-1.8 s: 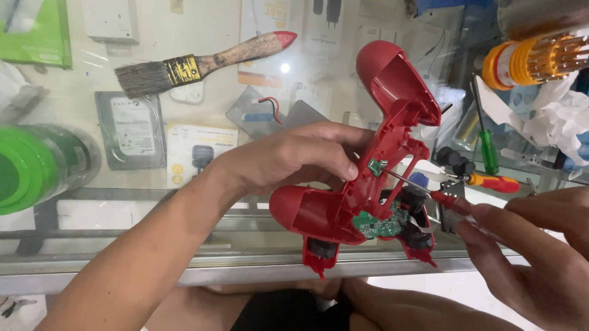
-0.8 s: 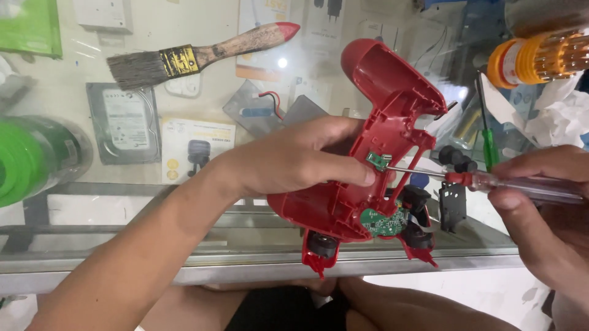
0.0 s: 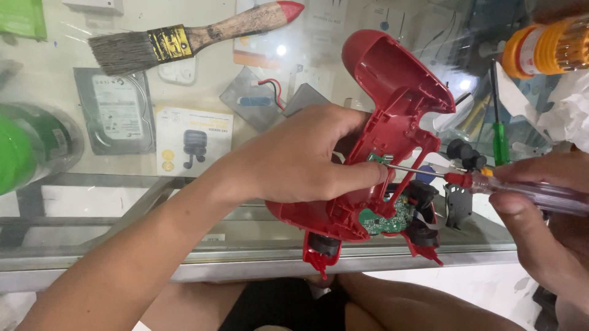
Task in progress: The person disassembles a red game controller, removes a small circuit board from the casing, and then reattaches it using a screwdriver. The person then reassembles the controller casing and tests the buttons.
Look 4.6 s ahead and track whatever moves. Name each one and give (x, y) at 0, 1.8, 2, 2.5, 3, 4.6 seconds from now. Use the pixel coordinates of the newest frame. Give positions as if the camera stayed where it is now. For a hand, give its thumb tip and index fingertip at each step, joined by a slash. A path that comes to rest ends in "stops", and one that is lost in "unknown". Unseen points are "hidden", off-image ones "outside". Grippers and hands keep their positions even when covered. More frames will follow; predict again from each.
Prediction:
screwdriver with clear and red handle: (488, 184) (502, 231) (482, 234) (453, 231) (458, 230) (486, 196)
left hand: (388, 177)/(363, 178) (374, 158)/(346, 161) (374, 157)/(347, 167) stops
right hand: (497, 196)/(500, 171) (497, 257)/(540, 267) (471, 262)/(480, 233) (433, 246)/(452, 223) (449, 248)/(462, 216) (480, 217)/(492, 183)

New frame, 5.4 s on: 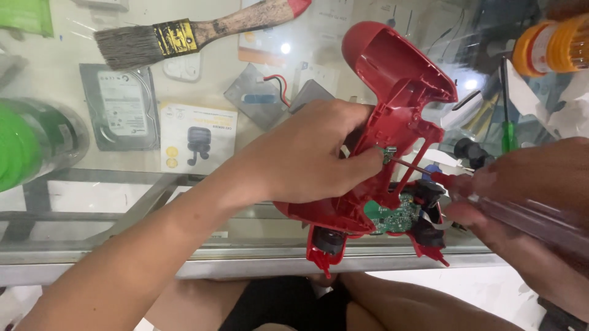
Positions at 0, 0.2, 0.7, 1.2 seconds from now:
screwdriver with clear and red handle: (479, 195) (458, 185) (435, 174) (433, 173)
left hand: (378, 156)/(352, 169) (377, 153)/(347, 161) (374, 150)/(348, 161) (374, 150)/(337, 152)

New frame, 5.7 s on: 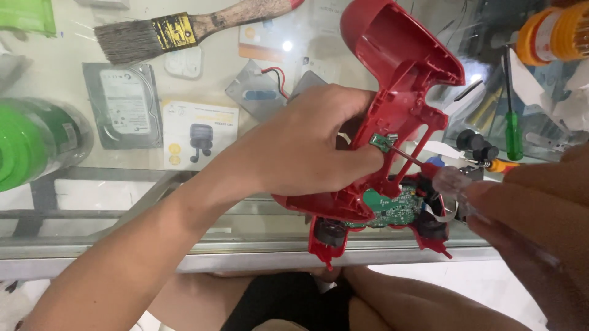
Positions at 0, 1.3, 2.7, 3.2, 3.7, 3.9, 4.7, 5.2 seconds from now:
red controller back shell: (382, 124) (386, 120) (395, 114) (402, 112) (406, 114) (409, 115) (443, 106) (448, 110)
screwdriver with clear and red handle: (451, 181) hidden hidden hidden (438, 122) (454, 130) (537, 173) (508, 168)
left hand: (372, 154)/(344, 151) (391, 157)/(368, 160) (404, 138)/(409, 144) (416, 149)/(430, 143) (424, 156)/(427, 146) (428, 162)/(416, 150) (413, 166)/(439, 148) (418, 177)/(473, 116)

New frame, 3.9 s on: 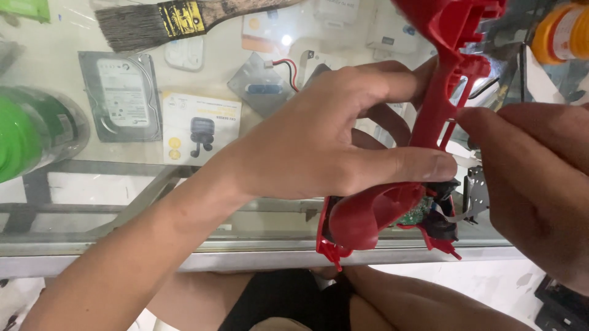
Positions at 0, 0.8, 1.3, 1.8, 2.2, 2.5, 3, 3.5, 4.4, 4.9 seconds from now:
red controller back shell: (431, 115) (434, 103) (434, 106) (423, 105) (382, 55) (353, 39) outside outside (346, 20) (348, 18)
screwdriver with clear and red handle: (462, 130) (540, 174) (512, 168) (510, 166) (543, 157) (543, 175) (499, 182) (496, 179) (529, 198) (526, 197)
left hand: (453, 164)/(434, 151) (431, 168)/(456, 149) (438, 180)/(494, 117) (410, 174)/(452, 142) (413, 93)/(473, 23) (384, 89)/outside (313, 46)/outside (295, 60)/outside (405, 80)/(382, 56) (398, 70)/(380, 65)
right hand: (497, 139)/(468, 118) (568, 188)/(556, 166) (535, 191)/(536, 163) (538, 186)/(537, 161) (566, 162)/(549, 143) (542, 172)/(554, 166) (519, 181)/(511, 184) (506, 179)/(505, 177) (508, 203)/(514, 188) (507, 202)/(515, 190)

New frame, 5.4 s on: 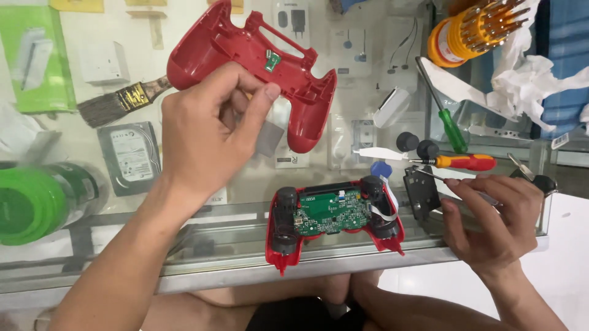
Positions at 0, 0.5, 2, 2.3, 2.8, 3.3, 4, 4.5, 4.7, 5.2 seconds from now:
screwdriver with clear and red handle: (467, 188) (466, 187) (460, 181) (463, 184) (458, 188) (449, 183) stops
gray battery pack with wires: (267, 139) (267, 139) (86, 49) (65, 21) (224, 99) (241, 108) (256, 127) (299, 141) (297, 146) (264, 151)
black plastic battery tray: (421, 192) (421, 192) (421, 192) (421, 192) (421, 192) (419, 199) (419, 205) stops
left hand: (274, 88)/(258, 107) (249, 154)/(264, 106) (49, 63)/(124, 10) (78, 52)/outside (230, 133)/(213, 59) (245, 137)/(229, 72) (258, 159)/(243, 93) (290, 151)/(296, 115) (294, 155)/(288, 122) (257, 163)/(262, 136)
right hand: (450, 193)/(454, 185) (455, 193)/(456, 183) (459, 193)/(461, 185) (461, 194)/(459, 185) (410, 236)/(436, 203) (433, 218)/(431, 209) (438, 221)/(444, 214) (446, 202)/(449, 195) (466, 194)/(462, 186) (426, 152)/(425, 140)

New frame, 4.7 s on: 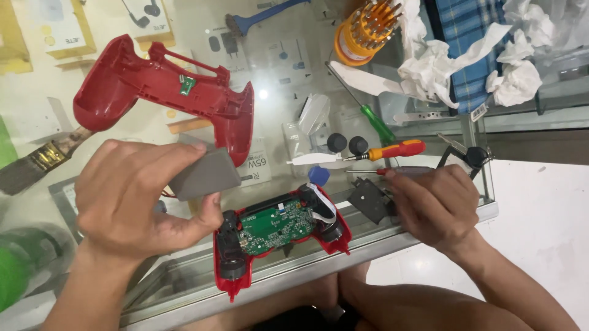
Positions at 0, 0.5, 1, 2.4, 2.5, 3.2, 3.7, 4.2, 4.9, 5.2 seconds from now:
gray battery pack with wires: (204, 175) (183, 184) stops
black thumbstick cap: (358, 145) (356, 146) (384, 185) (391, 222) stops
left hand: (208, 183)/(193, 152) (184, 195)/(179, 169) (193, 205)/(172, 166) (270, 241)/(290, 233) (264, 245)/(291, 229) (262, 240)/(284, 235) (280, 257)/(266, 196) (264, 249)/(270, 199) (259, 240)/(275, 229) (276, 238)/(274, 235)
right hand: (398, 181)/(392, 175) (356, 148)/(351, 137) (395, 187)/(387, 175) (409, 232)/(409, 218) stops

